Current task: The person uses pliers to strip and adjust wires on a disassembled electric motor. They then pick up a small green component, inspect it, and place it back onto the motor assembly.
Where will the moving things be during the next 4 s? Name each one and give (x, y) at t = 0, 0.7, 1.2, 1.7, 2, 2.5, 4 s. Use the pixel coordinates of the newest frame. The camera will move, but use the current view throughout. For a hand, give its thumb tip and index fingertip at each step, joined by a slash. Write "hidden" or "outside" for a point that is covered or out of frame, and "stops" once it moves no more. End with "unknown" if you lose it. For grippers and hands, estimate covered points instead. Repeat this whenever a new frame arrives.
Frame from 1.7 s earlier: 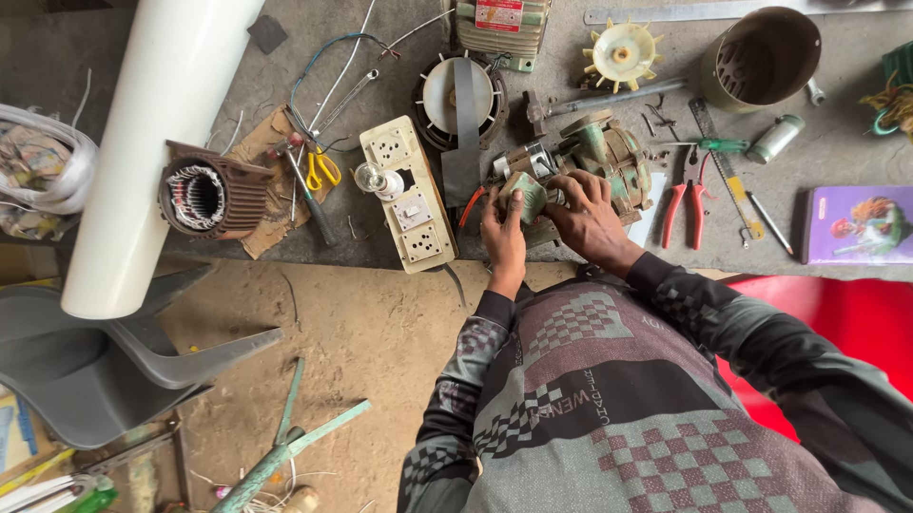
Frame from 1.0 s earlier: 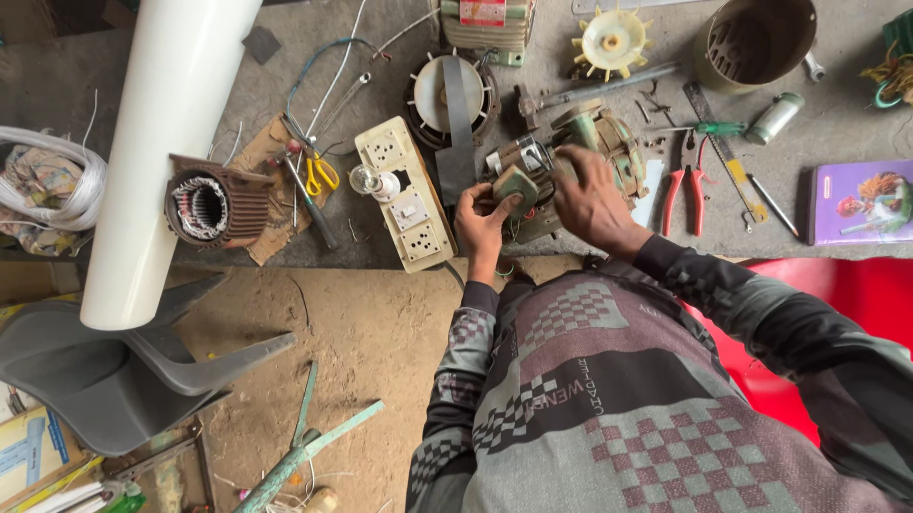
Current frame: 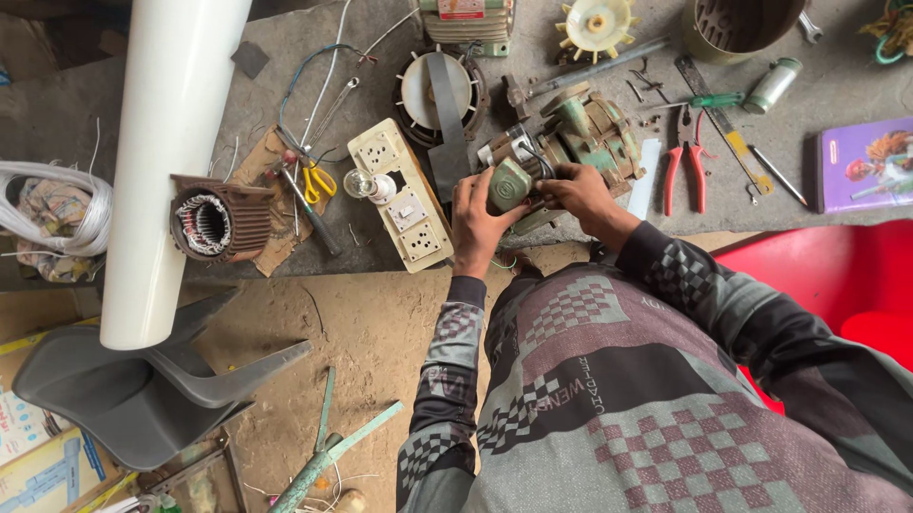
small green terminal box cover: (509, 185) (479, 193) (479, 245) (486, 231) (486, 204) (482, 221) (502, 214)
green electric pump motor assembly: (568, 151) (559, 159) (533, 175) (548, 168) (547, 165) (549, 156) (558, 153)
left hand: (524, 208)/(491, 169) (500, 211)/(469, 180) (490, 257)/(472, 239) (507, 249)/(470, 218) (501, 226)/(469, 187) (500, 238)/(463, 208) (508, 233)/(482, 202)
right hand: (541, 183)/(540, 181) (528, 141)/(554, 149) (529, 176)/(519, 151) (531, 173)/(514, 143) (518, 173)/(502, 137) (517, 138)/(532, 101) (537, 227)/(533, 196)

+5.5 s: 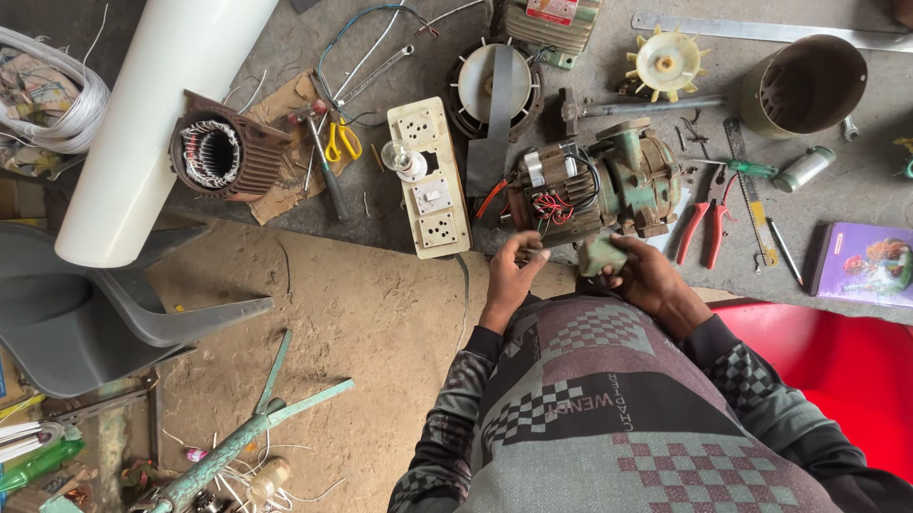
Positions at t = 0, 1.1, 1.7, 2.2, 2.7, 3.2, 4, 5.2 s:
small green terminal box cover: (601, 255) (578, 252) (565, 228) (553, 220) (552, 229) (549, 222) (550, 224) (591, 222)
left hand: (547, 252)/(540, 238) (553, 240)/(530, 224) (535, 226)/(543, 220) (531, 234)/(537, 226) (531, 245)/(536, 233) (532, 227)/(535, 220) (554, 213)/(544, 180) (557, 264)/(544, 265)
right hand: (618, 236)/(602, 246) (601, 245)/(585, 228) (606, 217)/(580, 209) (565, 248)/(570, 190) (577, 248)/(564, 194) (574, 240)/(566, 202) (567, 251)/(559, 247) (609, 233)/(599, 222)

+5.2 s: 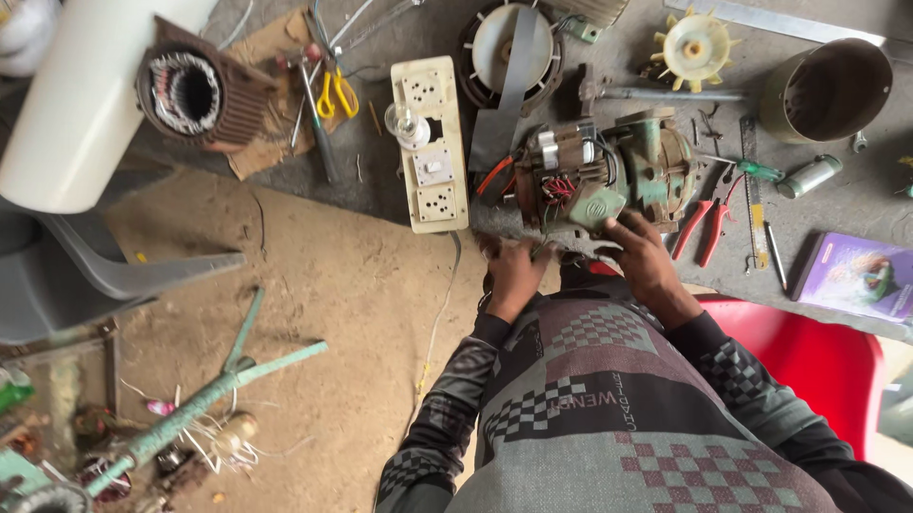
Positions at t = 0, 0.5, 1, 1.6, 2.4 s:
small green terminal box cover: (595, 208) (564, 195) (560, 191) (549, 193) (545, 193)
left hand: (553, 246)/(539, 247) (569, 229)/(564, 222) (573, 228)/(568, 223) (560, 215)/(535, 173) (561, 213)/(526, 175)
right hand: (612, 221)/(602, 209) (580, 211)/(591, 176) (573, 202)/(584, 175) (589, 212)/(585, 182) (580, 211)/(580, 196)

